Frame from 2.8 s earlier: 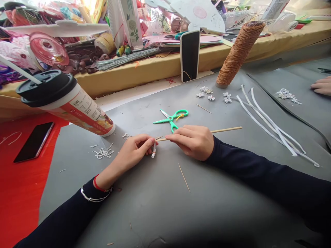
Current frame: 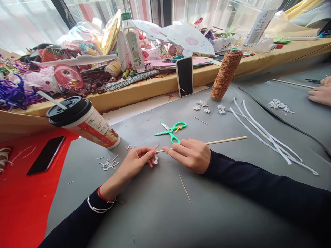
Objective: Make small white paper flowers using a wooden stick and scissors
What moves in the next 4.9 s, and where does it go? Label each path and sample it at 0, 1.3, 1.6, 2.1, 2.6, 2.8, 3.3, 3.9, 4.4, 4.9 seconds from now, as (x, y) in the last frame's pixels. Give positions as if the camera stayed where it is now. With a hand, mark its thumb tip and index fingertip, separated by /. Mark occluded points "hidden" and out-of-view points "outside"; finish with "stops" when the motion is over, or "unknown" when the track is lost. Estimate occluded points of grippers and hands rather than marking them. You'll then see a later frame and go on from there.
long wooden stick: (202, 144) (206, 138) (205, 139) (208, 139) (207, 139) (208, 140) (213, 140) (180, 155) (182, 158) (182, 158)
small white paper flower: (156, 158) (159, 160) (159, 162) (158, 161) (157, 163) (157, 165) (156, 163) (156, 157) (157, 162) (157, 164)
left hand: (157, 151)/(158, 157) (157, 158)/(160, 156) (157, 161)/(158, 159) (155, 160)/(159, 157) (156, 163)/(158, 160) (157, 165)/(158, 162) (157, 162)/(160, 159) (152, 160)/(156, 155) (156, 172)/(158, 163) (154, 173)/(157, 165)
right hand: (174, 150)/(167, 149) (175, 152)/(170, 151) (174, 154)/(169, 153) (174, 154)/(170, 155) (173, 156)/(170, 157) (173, 160)/(170, 160) (175, 161)/(171, 159) (160, 162)/(159, 155) (160, 166)/(160, 160) (163, 165)/(162, 162)

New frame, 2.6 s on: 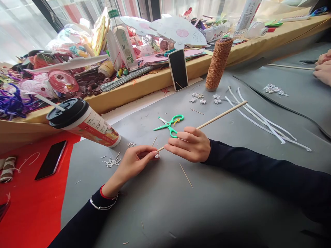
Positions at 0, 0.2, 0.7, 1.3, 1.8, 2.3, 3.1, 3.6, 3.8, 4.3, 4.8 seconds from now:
long wooden stick: (202, 126) (203, 127) (207, 127) (178, 144) (180, 146) (180, 146) (177, 150) (178, 151) (178, 151) (177, 146) (177, 132)
small white paper flower: (157, 155) (157, 157) (157, 155) (156, 148) (156, 153) (157, 154) (161, 160) (160, 161) (161, 161) (162, 157) (161, 154)
left hand: (156, 154)/(159, 152) (157, 156)/(159, 154) (157, 153)/(160, 151) (152, 151)/(156, 146) (156, 161)/(157, 153) (155, 163)/(157, 155) (158, 168)/(161, 161) (155, 167)/(161, 161) (156, 167)/(161, 162) (157, 163)/(163, 158) (158, 160)/(165, 157)
right hand: (171, 146)/(169, 147) (172, 150)/(169, 150) (174, 150)/(170, 149) (160, 153)/(158, 147) (160, 155)/(160, 150) (162, 155)/(161, 152) (165, 168)/(163, 158) (166, 165)/(163, 158) (166, 165)/(163, 159) (167, 163)/(163, 152) unknown

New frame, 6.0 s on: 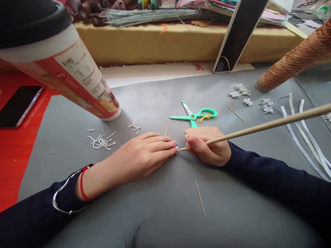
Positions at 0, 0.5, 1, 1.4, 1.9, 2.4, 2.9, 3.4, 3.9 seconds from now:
long wooden stick: (253, 130) (250, 134) (253, 146) (248, 143) (250, 131) (272, 127) (283, 120) (297, 117) (322, 78)
right hand: (189, 140)/(197, 156) (187, 144)/(194, 159) (190, 149)/(194, 161) (194, 145)/(197, 161) (184, 145)/(184, 157) (187, 147)/(185, 155) (185, 145)/(183, 152) (188, 143)/(185, 151) (185, 141)/(183, 151)

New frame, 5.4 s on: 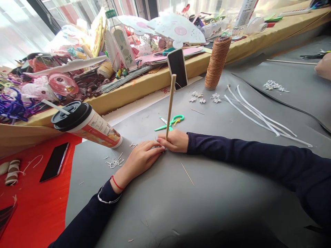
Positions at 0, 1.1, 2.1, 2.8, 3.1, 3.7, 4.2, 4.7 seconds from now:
long wooden stick: (170, 110) (177, 107) (165, 110) (176, 107) (173, 107) (157, 112) (162, 112) (209, 158)
right hand: (158, 141)/(164, 145) (158, 142)/(164, 147) (155, 142)/(160, 147) (157, 142)/(162, 148) (157, 142)/(162, 148) (154, 146)/(160, 148) (155, 144)/(162, 148) (165, 132)/(164, 136)

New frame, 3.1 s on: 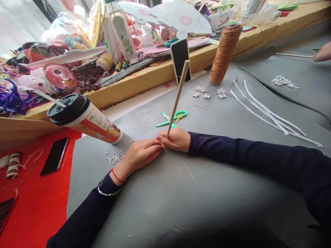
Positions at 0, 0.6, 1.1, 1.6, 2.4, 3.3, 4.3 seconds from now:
long wooden stick: (176, 102) (159, 107) (164, 107) (213, 156) (191, 170) (211, 105) outside
small white paper flower: (163, 147) hidden hidden (163, 145) (159, 144) (206, 92) hidden
long white paper strip: (272, 117) (272, 117) (272, 117) (272, 117) (272, 117) (272, 117) (270, 87)
left hand: (159, 151)/(163, 149) (160, 154)/(165, 150) (161, 151)/(163, 149) (160, 150)/(162, 149) (155, 148)/(157, 140) (152, 149)/(156, 146) (156, 145)/(159, 142)
right hand: (158, 139)/(163, 144) (155, 142)/(162, 145) (156, 140)/(163, 145) (167, 128)/(165, 133) (162, 148)/(168, 142) (209, 91)/(214, 86) (275, 27)/(316, 0)

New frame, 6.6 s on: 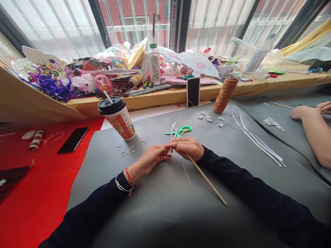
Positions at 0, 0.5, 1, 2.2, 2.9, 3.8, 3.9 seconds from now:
long wooden stick: (200, 170) (199, 174) (200, 174) (224, 145) (232, 141) (234, 137) (233, 138)
long white paper strip: (172, 134) (172, 134) (171, 129) (179, 135) stops
right hand: (176, 149)/(174, 156) (175, 147)/(175, 154) (175, 150)/(176, 156) (187, 124)/(198, 126) stops

